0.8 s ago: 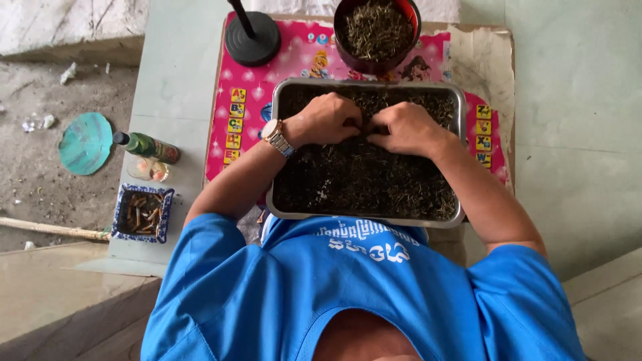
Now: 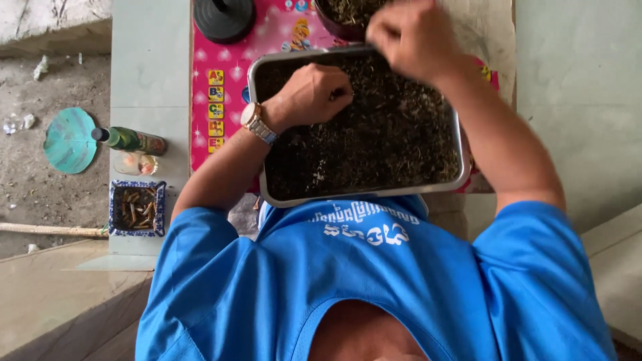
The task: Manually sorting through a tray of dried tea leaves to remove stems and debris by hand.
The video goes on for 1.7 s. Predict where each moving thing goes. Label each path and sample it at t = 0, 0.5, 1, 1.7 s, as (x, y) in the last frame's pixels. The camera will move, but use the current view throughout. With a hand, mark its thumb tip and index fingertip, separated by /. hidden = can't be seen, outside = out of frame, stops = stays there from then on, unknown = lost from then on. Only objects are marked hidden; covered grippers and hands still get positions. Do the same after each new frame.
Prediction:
left hand: (349, 95)/(345, 96) (328, 44)/(323, 47) (324, 56)/(324, 52) (344, 104)/(345, 94)
right hand: (371, 43)/(373, 49) (410, 34)/(413, 36) unknown

